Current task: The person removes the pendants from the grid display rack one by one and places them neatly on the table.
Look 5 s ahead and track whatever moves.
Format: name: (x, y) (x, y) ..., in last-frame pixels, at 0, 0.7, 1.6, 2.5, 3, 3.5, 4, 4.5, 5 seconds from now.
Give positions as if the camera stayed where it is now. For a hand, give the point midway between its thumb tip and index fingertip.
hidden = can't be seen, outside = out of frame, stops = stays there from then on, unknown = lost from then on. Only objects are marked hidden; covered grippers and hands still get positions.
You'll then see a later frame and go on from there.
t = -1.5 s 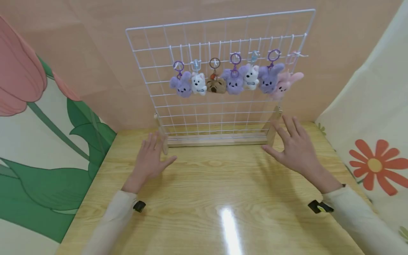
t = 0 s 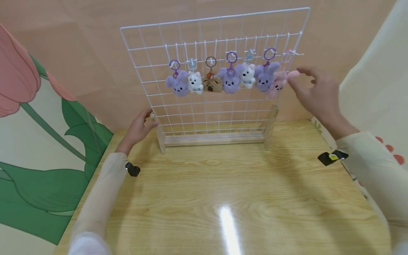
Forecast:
pink plush bunny keychain: (279, 83) (279, 83) (280, 82) (283, 88) (288, 90) (289, 103) (287, 122) (281, 141) (280, 155)
right hand: (302, 73) (295, 62) (300, 57) (305, 57) (309, 58) (312, 74) (306, 98) (298, 122) (296, 140)

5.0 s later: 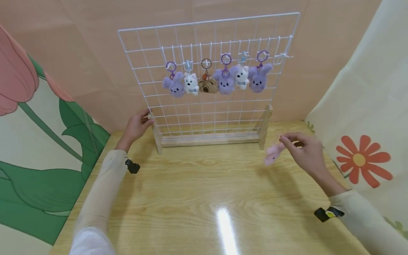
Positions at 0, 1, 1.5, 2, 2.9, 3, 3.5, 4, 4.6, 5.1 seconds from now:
pink plush bunny keychain: (273, 154) (271, 176) (266, 175) (262, 174) (258, 174) stops
right hand: (289, 139) (286, 162) (277, 155) (268, 155) (259, 157) (260, 156) (264, 144) (271, 124) (279, 92) (278, 70)

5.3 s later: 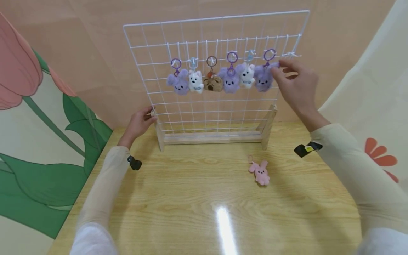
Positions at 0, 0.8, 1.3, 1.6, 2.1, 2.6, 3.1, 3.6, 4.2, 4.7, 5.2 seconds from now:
purple plush bunny keychain: (264, 78) (264, 78) (264, 80) (264, 79) (266, 81) (268, 88) (264, 106) (255, 124) (249, 142) (247, 157) (244, 169)
right hand: (282, 65) (277, 60) (279, 58) (278, 59) (283, 60) (286, 67) (279, 88) (271, 111) (264, 130) (260, 147) (257, 161)

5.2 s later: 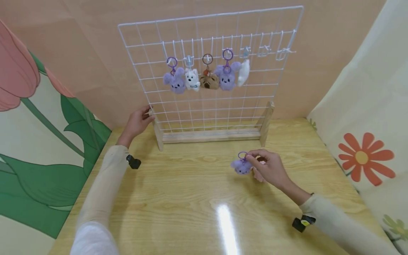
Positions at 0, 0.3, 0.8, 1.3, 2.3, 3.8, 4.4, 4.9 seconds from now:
purple plush bunny keychain: (242, 166) (240, 173) (241, 178) (239, 174) stops
right hand: (255, 157) (253, 165) (252, 168) (249, 162) (247, 161) (251, 126) (260, 96) (259, 75)

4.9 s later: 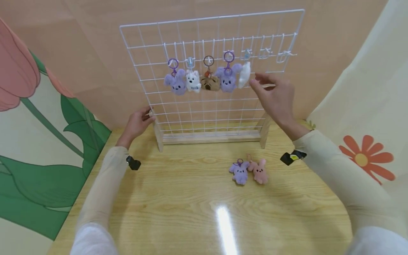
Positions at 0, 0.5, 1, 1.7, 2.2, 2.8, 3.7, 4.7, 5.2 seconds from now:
white plush dog keychain: (245, 74) (245, 74) (245, 74) (243, 75) (244, 75) (244, 77) (241, 84) (233, 118) (228, 135)
right hand: (260, 77) (255, 64) (252, 59) (252, 58) (253, 57) (256, 60) (253, 67) (244, 105) (237, 125)

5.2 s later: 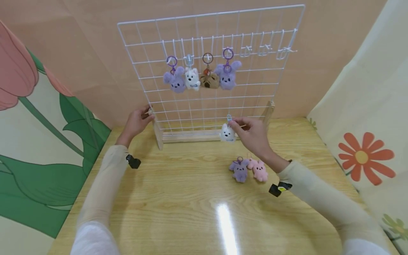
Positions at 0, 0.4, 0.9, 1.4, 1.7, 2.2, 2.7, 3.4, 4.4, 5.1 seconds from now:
white plush dog keychain: (228, 133) (225, 146) (222, 160) (222, 169) (223, 171) (222, 170) stops
right hand: (237, 123) (235, 136) (232, 149) (229, 159) (229, 163) (229, 160) (228, 159) (229, 157) (237, 116) (246, 74)

